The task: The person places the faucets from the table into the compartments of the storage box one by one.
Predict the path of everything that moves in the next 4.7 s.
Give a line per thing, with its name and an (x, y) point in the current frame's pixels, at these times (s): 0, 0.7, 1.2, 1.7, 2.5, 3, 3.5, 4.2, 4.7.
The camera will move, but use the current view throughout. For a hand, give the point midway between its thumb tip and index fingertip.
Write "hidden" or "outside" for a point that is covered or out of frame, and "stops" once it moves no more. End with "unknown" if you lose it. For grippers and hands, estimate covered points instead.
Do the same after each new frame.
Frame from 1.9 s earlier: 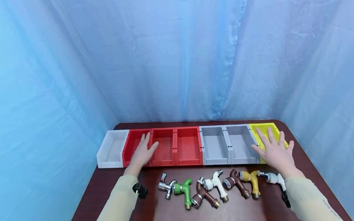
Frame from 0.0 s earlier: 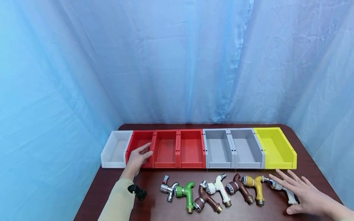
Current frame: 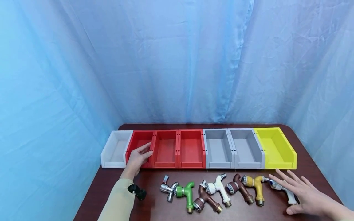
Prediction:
white faucet: (286, 189) (286, 189) (286, 189) (286, 189) (285, 185) (289, 182) (291, 174) (287, 163) (282, 156)
right hand: (277, 191) (277, 192) (280, 194) (279, 193) (279, 191) (283, 188) (284, 182) (280, 171) (276, 164)

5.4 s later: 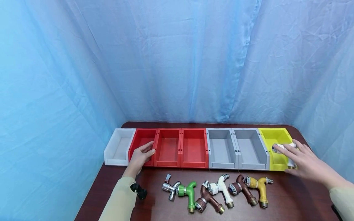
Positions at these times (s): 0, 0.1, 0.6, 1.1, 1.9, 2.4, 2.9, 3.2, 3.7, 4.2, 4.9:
white faucet: (287, 151) (286, 150) (283, 148) (281, 147) (280, 146) (278, 151) stops
right hand: (279, 159) (279, 158) (276, 155) (274, 154) (274, 152) (274, 153) (276, 154) (277, 154) (277, 158) (271, 167) (265, 180)

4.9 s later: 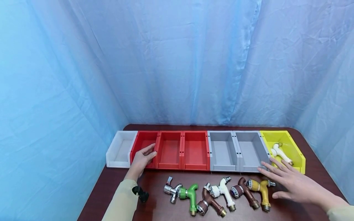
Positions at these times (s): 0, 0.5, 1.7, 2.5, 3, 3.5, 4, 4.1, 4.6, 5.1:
yellow faucet: (262, 188) (262, 188) (262, 191) (266, 189) (267, 186) (268, 174) (266, 163) (264, 161) (263, 158) (259, 156)
right hand: (267, 182) (264, 194) (258, 195) (262, 196) (262, 193) (263, 182) (261, 169) (261, 168) (258, 164) (256, 163)

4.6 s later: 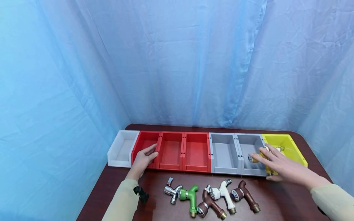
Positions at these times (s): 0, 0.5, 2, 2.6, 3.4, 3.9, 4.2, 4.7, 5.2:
yellow faucet: (264, 161) (260, 159) (255, 155) (252, 156) stops
right hand: (259, 167) (257, 165) (252, 162) (252, 162) (253, 162) (254, 163) (254, 163) (255, 175) (256, 193)

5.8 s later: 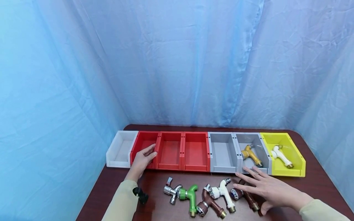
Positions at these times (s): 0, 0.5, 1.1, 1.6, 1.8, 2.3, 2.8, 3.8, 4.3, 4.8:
brown faucet: (244, 193) (244, 193) (244, 193) (244, 193) (245, 194) (245, 194) (246, 192) (247, 185) (246, 181) (245, 175)
right hand: (249, 199) (247, 202) (245, 205) (245, 202) (245, 202) (245, 201) (247, 199) (246, 192) (244, 187) (244, 182)

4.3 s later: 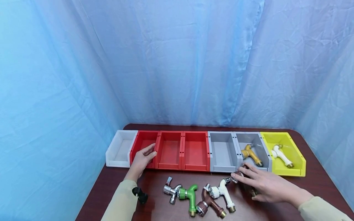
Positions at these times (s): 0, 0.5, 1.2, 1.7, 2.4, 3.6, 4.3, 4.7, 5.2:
brown faucet: (246, 180) (245, 175) (242, 166) (241, 161) (235, 154) (229, 152) stops
right hand: (244, 187) (244, 182) (240, 173) (238, 168) (233, 161) (226, 159) stops

